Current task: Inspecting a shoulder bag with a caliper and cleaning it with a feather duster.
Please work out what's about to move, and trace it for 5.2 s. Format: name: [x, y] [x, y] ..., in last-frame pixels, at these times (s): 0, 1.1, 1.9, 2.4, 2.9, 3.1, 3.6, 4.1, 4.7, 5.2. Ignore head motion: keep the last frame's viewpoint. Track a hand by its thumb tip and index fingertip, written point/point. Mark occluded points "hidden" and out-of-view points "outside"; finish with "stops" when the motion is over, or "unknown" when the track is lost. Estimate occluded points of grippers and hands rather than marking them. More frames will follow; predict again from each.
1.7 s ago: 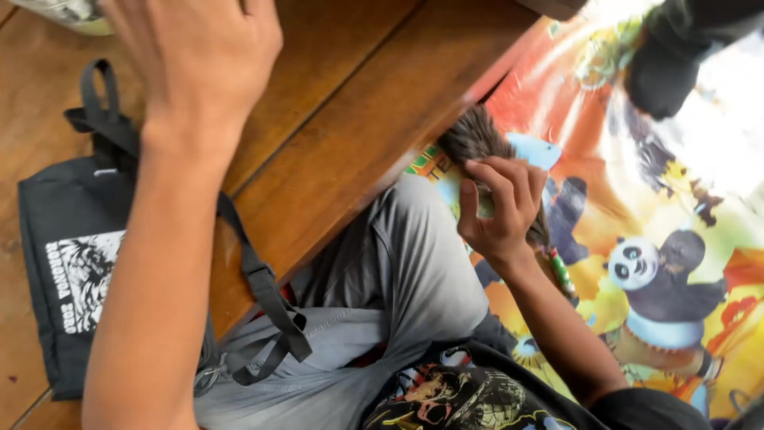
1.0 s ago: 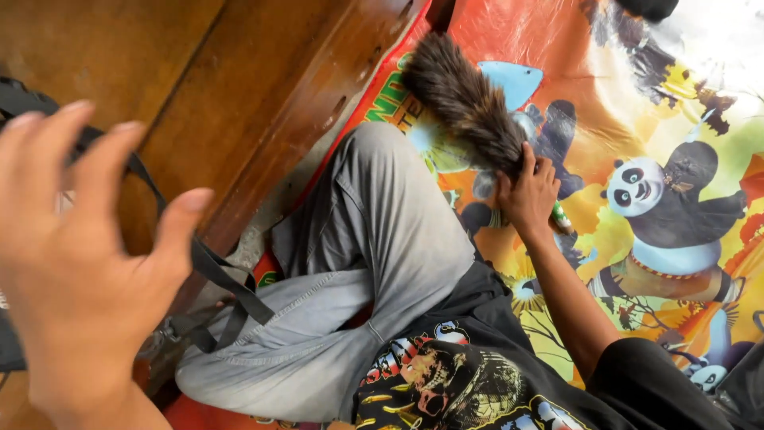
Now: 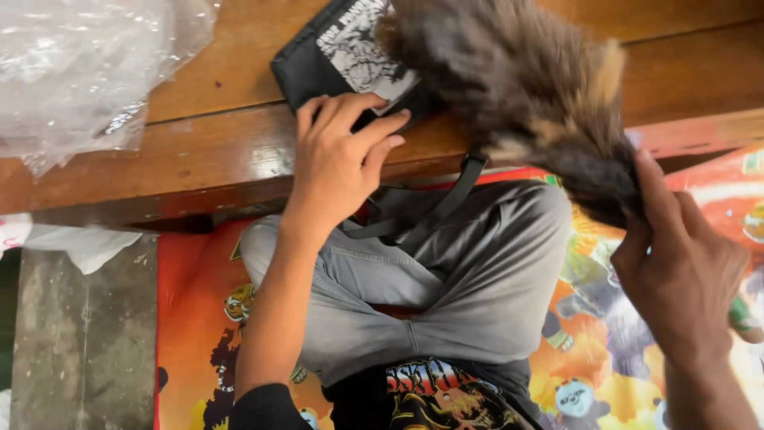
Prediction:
brown feather duster: [567, 125] [494, 102] [527, 114] [489, 104] [491, 113] [489, 74] [476, 114] [464, 131] [465, 121] [443, 104]
black shoulder bag with white print: [364, 60] [384, 71] [361, 65] stops
left hand: [396, 134]/[405, 118] [404, 146]/[393, 135] [407, 141]/[378, 114] [402, 138]/[388, 130] [359, 144]/[344, 143] [358, 144]/[344, 146] [362, 145]/[342, 149] [359, 146]/[339, 157] [375, 150]/[335, 117] [368, 147]/[352, 127]
right hand: [650, 213]/[636, 165] [609, 162]/[552, 94] [648, 137]/[600, 103] [522, 126]/[479, 81] [528, 141]/[465, 90] [527, 111]/[480, 51] [525, 138]/[458, 83] [507, 151]/[444, 108] [516, 131]/[452, 117] [435, 129]/[393, 65]

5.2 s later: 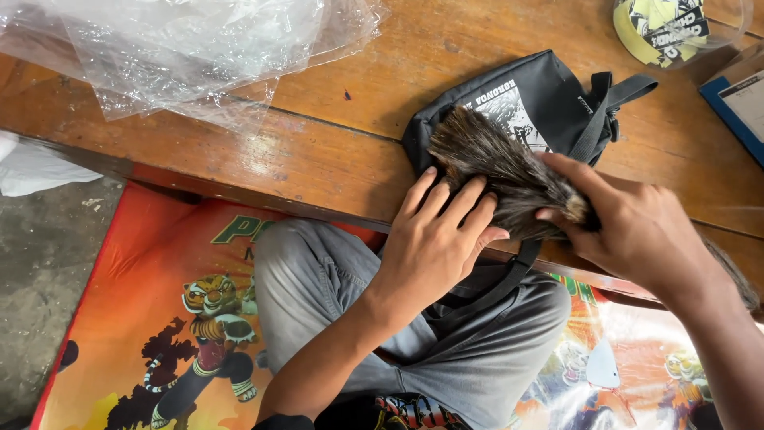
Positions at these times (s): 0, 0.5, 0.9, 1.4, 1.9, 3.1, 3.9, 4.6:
brown feather duster: [573, 209] [577, 218] [594, 215] [603, 203] [597, 223] [591, 202] [630, 215] [650, 247]
left hand: [507, 230]/[490, 199] [508, 235]/[487, 198] [501, 240]/[457, 194] [500, 238]/[481, 188] [503, 236]/[479, 180] [503, 230]/[475, 196] stops
right hand: [550, 225]/[541, 152] [559, 230]/[514, 174] [557, 243]/[544, 170] [589, 226]/[550, 168] [548, 248]/[531, 177] [547, 187]/[502, 128] [601, 215]/[569, 144] [608, 244]/[601, 181]

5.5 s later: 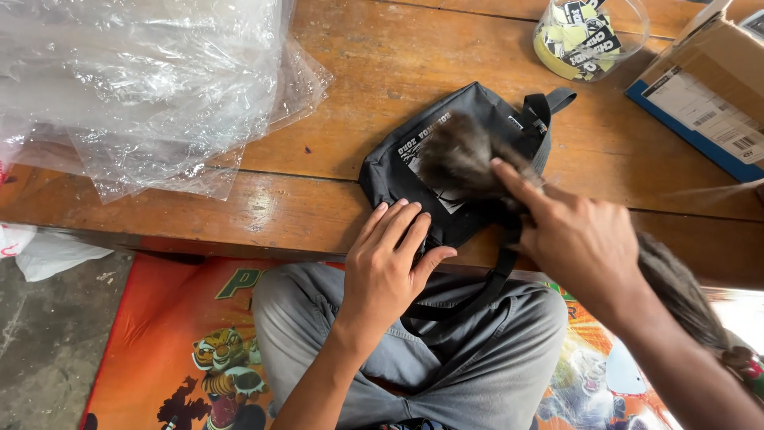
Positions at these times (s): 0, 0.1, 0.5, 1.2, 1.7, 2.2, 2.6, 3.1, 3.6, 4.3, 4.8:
brown feather duster: [579, 233] [570, 233] [605, 197] [601, 192] [611, 201] [635, 208] [625, 191] [619, 196] [588, 189] [602, 183] [614, 178]
black shoulder bag with white print: [451, 165] [451, 165] [451, 165] [451, 165] [451, 165] [392, 153] [399, 155] [409, 160] [426, 184] [440, 190] [437, 195]
left hand: [454, 248]/[428, 218] [454, 248]/[428, 218] [458, 251]/[429, 218] [459, 251]/[430, 220] [457, 250]/[429, 225] [474, 203]/[456, 151] [479, 216]/[469, 159] [482, 235]/[476, 197] [487, 276]/[479, 239] [459, 192]/[423, 133] [458, 199]/[451, 149]
right hand: [537, 219]/[501, 160] [525, 221]/[487, 163] [550, 175]/[531, 126] [543, 173]/[526, 128] [557, 183]/[532, 132] [593, 191]/[560, 137] [583, 183]/[542, 138] [581, 192]/[534, 142] [551, 190]/[496, 149] [569, 175]/[507, 140] [593, 180]/[550, 145]

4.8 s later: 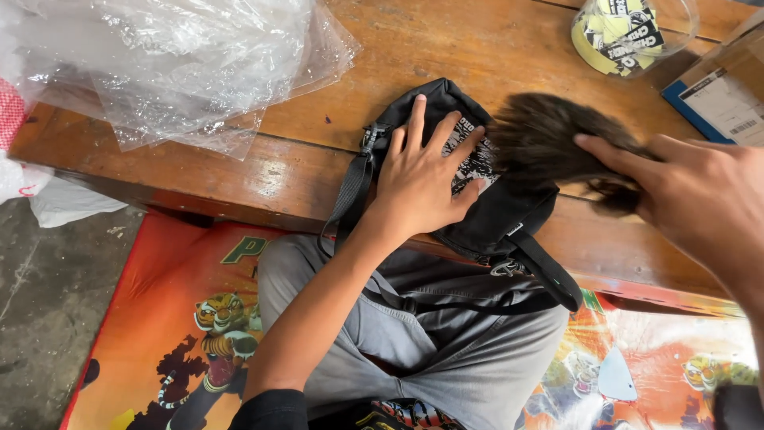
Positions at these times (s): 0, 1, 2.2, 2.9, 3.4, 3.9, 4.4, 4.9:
brown feather duster: [651, 173] [623, 180] [568, 185] [529, 182] [563, 136] [606, 148] [667, 165] [524, 285]
black shoulder bag with white print: [463, 173] [463, 173] [463, 173] [463, 173] [463, 173] [501, 112] [511, 143] [456, 174]
left hand: [485, 180]/[483, 128] [490, 180]/[457, 100] [423, 165]/[370, 105] [431, 174]/[362, 113] [437, 174]/[367, 115] [443, 84]/[442, 76] [503, 262]/[501, 259] [477, 263]/[469, 284]
right hand: [627, 174]/[588, 133] [576, 175]/[524, 130] [532, 187]/[478, 139] [481, 169]/[434, 110] [513, 125]/[475, 64] unknown

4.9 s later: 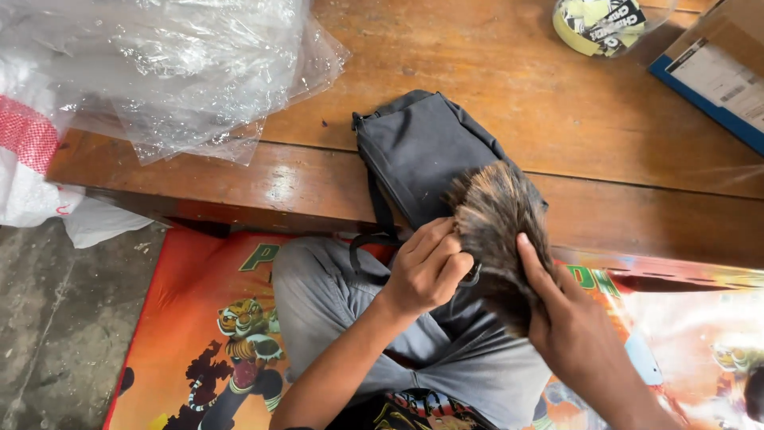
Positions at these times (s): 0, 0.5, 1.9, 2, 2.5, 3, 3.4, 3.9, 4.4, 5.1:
brown feather duster: [519, 269] [562, 238] [588, 133] [589, 126] [594, 120] [600, 162] [596, 202] [623, 137] [631, 176] [658, 160]
black shoulder bag with white print: [444, 167] [462, 164] [481, 179] stops
left hand: [464, 246]/[459, 267] [483, 261]/[475, 247] [430, 236]/[436, 237] [430, 235]/[435, 237] [432, 236]/[435, 237] [436, 239]/[438, 239] [438, 239]/[439, 238] [440, 239]/[440, 240] [425, 230]/[440, 238] [428, 229]/[440, 241]
right hand: [541, 310]/[523, 243] [598, 270]/[566, 205] [564, 146]/[530, 91] [572, 137]/[539, 79] [569, 135]/[534, 80] [565, 167]/[520, 124] [595, 202]/[526, 171] [586, 128]/[556, 82] [593, 179]/[553, 130] [600, 154]/[572, 99]

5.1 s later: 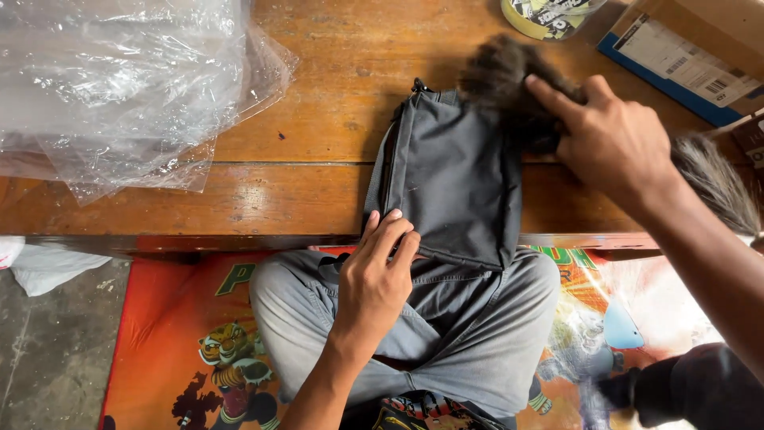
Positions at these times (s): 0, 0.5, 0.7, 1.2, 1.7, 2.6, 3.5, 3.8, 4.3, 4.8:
brown feather duster: [615, 137] [575, 203] [575, 153] [574, 225] [566, 138] [645, 128] [655, 121] [637, 198] [647, 240] [675, 232]
black shoulder bag with white print: [451, 179] [451, 179] [451, 179] [451, 179] [451, 179] [562, 176] [521, 164] [496, 179] [487, 171] [487, 171]
left hand: [400, 233]/[413, 243] [397, 232]/[413, 241] [396, 232]/[413, 242] [408, 228]/[412, 225] [422, 232]/[415, 233] [605, 299]/[607, 280] [571, 223]/[541, 118] [552, 225]/[538, 152] [526, 223]/[512, 163] [516, 215]/[520, 153]
right hand: [560, 136]/[527, 85] [530, 209]/[491, 169] [541, 157]/[499, 109] [530, 237]/[488, 199] [533, 145]/[491, 98] [565, 101]/[584, 95] [591, 137]/[600, 112] [635, 182]/[641, 189] [616, 239]/[571, 187] [650, 250]/[620, 196]

